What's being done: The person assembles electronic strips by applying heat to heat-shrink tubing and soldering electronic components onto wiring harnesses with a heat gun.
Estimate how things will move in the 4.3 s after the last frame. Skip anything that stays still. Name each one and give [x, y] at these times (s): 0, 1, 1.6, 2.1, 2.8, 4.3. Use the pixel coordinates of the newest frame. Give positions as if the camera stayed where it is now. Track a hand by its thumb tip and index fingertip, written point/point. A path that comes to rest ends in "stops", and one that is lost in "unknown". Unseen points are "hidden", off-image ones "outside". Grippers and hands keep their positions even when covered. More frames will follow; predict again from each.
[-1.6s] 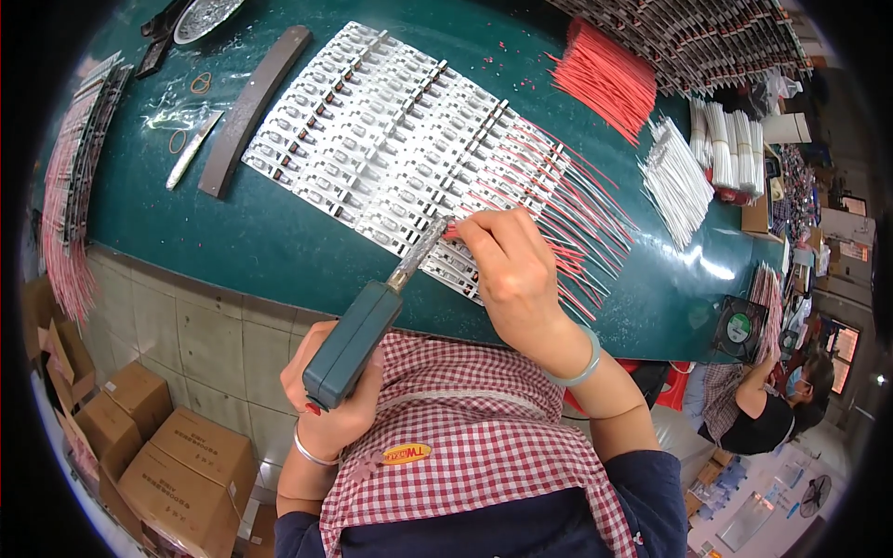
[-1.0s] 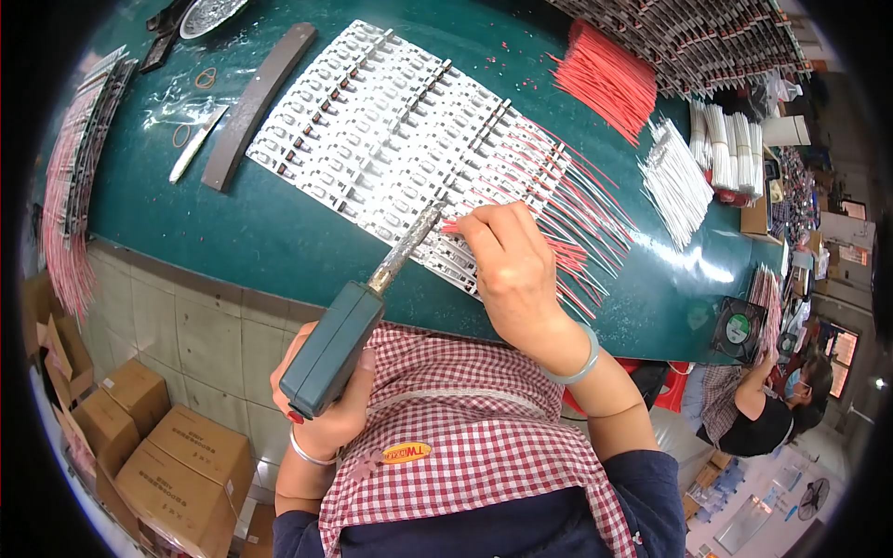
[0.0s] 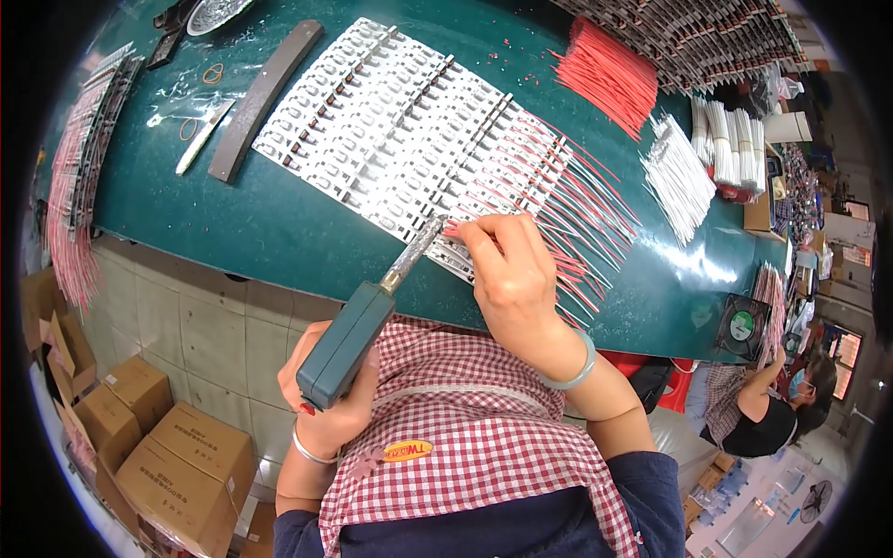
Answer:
dark green soldering gun: [352, 335] [357, 333] [339, 342] [341, 345] [346, 345] [342, 354]
small bunch of red wires: [513, 247] [513, 251] [512, 250] [508, 259] [507, 260] [501, 269]
left hand: [367, 355]/[359, 334] [367, 350]/[361, 338] [362, 359]/[352, 340] [362, 362]/[352, 343] [360, 363]/[354, 348] [357, 373]/[349, 358]
right hand: [476, 252]/[469, 225] [470, 251]/[464, 227] [472, 252]/[467, 226] [464, 259]/[461, 238] [467, 261]/[461, 238] [457, 268]/[453, 250]

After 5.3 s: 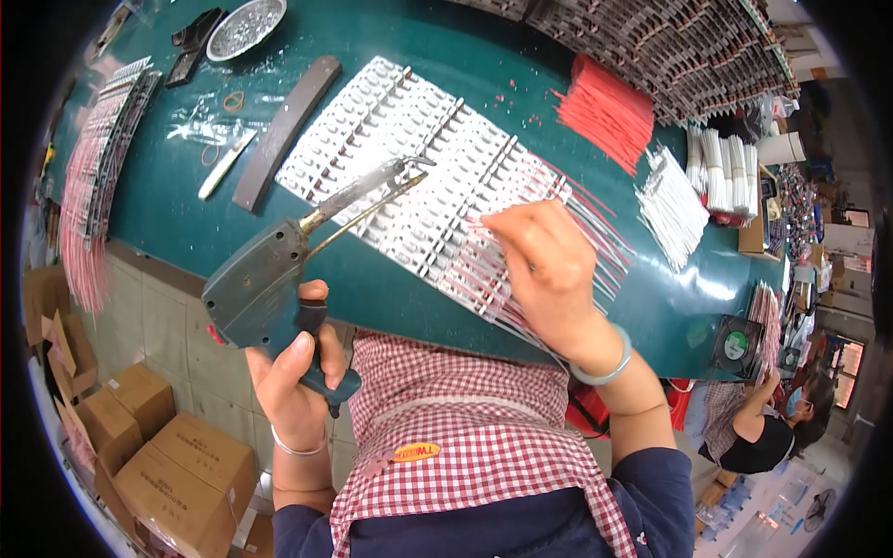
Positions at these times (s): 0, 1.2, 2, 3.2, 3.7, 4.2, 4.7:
dark green soldering gun: [272, 279] [387, 198] [367, 205] [171, 77] [351, 211] [377, 210] [361, 218]
small bunch of red wires: [533, 236] [525, 150] [523, 150] [528, 152] [519, 160] stops
left hand: [299, 337]/[296, 279] [406, 228]/[398, 210] [397, 237]/[383, 215] [206, 95]/[195, 91] [383, 246]/[363, 221] [397, 240]/[385, 213] [389, 246]/[376, 225]
right hand: [506, 237]/[494, 224] [500, 159]/[490, 131] [500, 158]/[487, 131] [502, 161]/[492, 134] [491, 166]/[483, 140] stops

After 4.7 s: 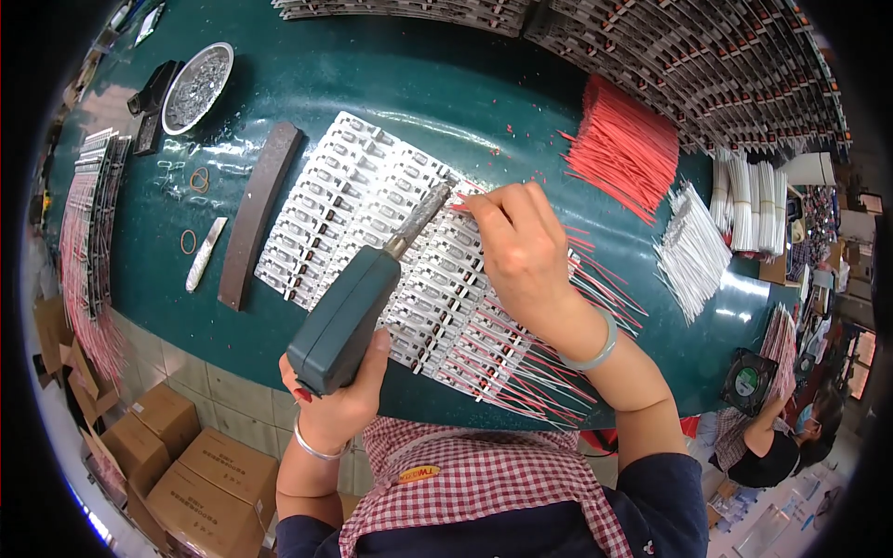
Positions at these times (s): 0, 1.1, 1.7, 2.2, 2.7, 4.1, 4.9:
dark green soldering gun: [350, 310] [355, 316] [330, 327] [342, 331] [348, 330] [342, 342] [326, 353]
small bunch of red wires: [520, 223] [513, 229] [512, 235] [509, 242] [508, 241] [503, 253] [494, 264]
left hand: [381, 336]/[366, 316] [377, 343]/[362, 321] [360, 354]/[338, 324] [370, 359]/[356, 340] [373, 352]/[359, 335] [367, 366]/[351, 347] [353, 376]/[336, 352]
right hand: [485, 227]/[476, 202] [483, 232]/[466, 212] [476, 240]/[469, 217] [477, 244]/[459, 227] [477, 247]/[459, 227] [465, 258]/[456, 239] [454, 270]/[446, 251]

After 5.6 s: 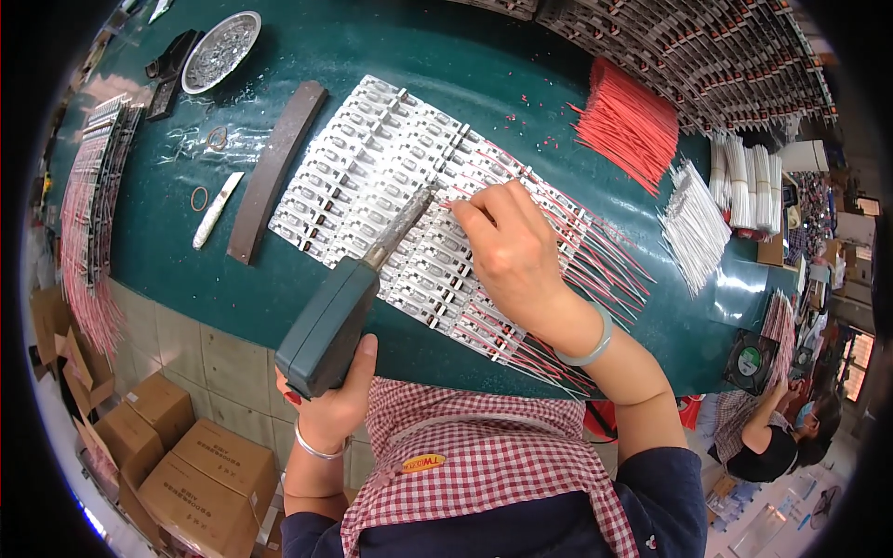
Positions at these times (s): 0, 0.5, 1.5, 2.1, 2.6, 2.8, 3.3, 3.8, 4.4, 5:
dark green soldering gun: [333, 315] [333, 323] [331, 331] [341, 333] [326, 340] [314, 340] [286, 331] [289, 324] [304, 343] [299, 364]
white panel of LED module strips: [423, 220] [423, 220] [423, 220] [423, 220] [423, 220] [423, 220] [452, 226] [463, 242] stops
small bunch of red wires: [509, 222] [504, 233] [504, 233] [502, 244] [505, 244] [504, 243] hidden hidden hidden hidden
left hand: [359, 341]/[345, 318] [358, 347]/[342, 319] [359, 355]/[342, 329] [367, 360]/[351, 337] [361, 361]/[342, 342] [352, 359]/[330, 334] [334, 344]/[302, 315] [338, 340]/[316, 314] [355, 358]/[320, 329] [353, 375]/[320, 346]
right hand: [474, 225]/[461, 209] [470, 245]/[458, 222] [469, 242]/[459, 220] [469, 250]/[459, 233] [469, 248]/[461, 233] [469, 255]/[458, 235] [458, 327]/[455, 311] [578, 225]/[583, 212] [604, 139]/[601, 128] [586, 155]/[583, 158]

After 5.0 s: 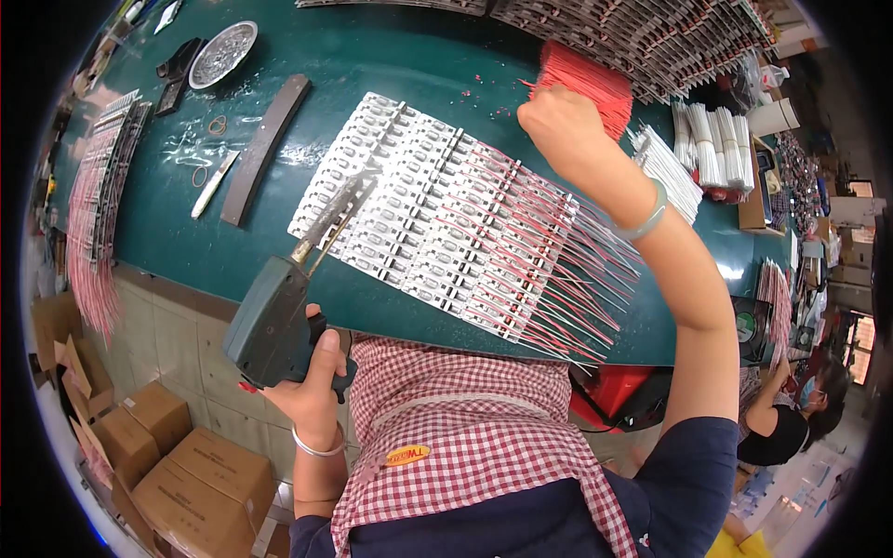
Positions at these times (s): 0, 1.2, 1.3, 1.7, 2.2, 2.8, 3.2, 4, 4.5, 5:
dark green soldering gun: [272, 318] [350, 337] [353, 337] [336, 343] [335, 349] [353, 345] [332, 357] [349, 356] [334, 365] [338, 364]
small bunch of red wires: [575, 109] [492, 249] [492, 249] [491, 248] [487, 261] [488, 260] [485, 258] [482, 264] [481, 264] [477, 275]
left hand: [323, 331]/[294, 303] [375, 356]/[366, 342] [376, 353]/[364, 339] [368, 365]/[350, 344] [368, 367]/[351, 345] [373, 365]/[363, 351] [365, 372]/[346, 351] [368, 372]/[360, 358] [366, 379]/[348, 360] [363, 377]/[351, 363]
right hand: [545, 127]/[542, 130] [463, 259]/[448, 234] [462, 260]/[448, 235] [460, 259]/[448, 234] [456, 269]/[444, 243] [454, 270]/[444, 244] [451, 268]/[441, 244] [446, 273]/[439, 257] [447, 273]/[440, 256] [442, 283]/[433, 264]

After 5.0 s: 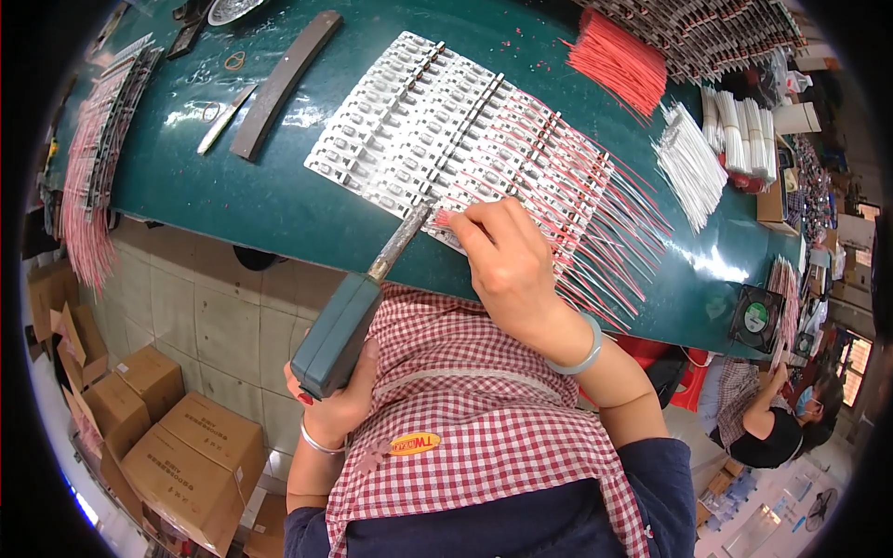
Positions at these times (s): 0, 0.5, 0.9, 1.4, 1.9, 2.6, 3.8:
dark green soldering gun: [342, 326] [349, 326] [329, 335] [338, 336] [336, 338] [335, 334] [296, 319]
small bunch of red wires: [507, 234] [508, 236] [506, 236] [499, 248] [497, 249] [495, 250] [599, 127]
left hand: [370, 343]/[356, 327] [371, 346]/[361, 329] [363, 353]/[347, 330] [367, 352]/[354, 338] [366, 354]/[352, 335] [363, 350]/[349, 333] [341, 331]/[311, 300]
right hand: [466, 241]/[459, 218] [466, 241]/[461, 219] [465, 241]/[459, 219] [461, 252]/[454, 228] [466, 245]/[449, 224] [450, 245]/[452, 231] [570, 122]/[559, 105]

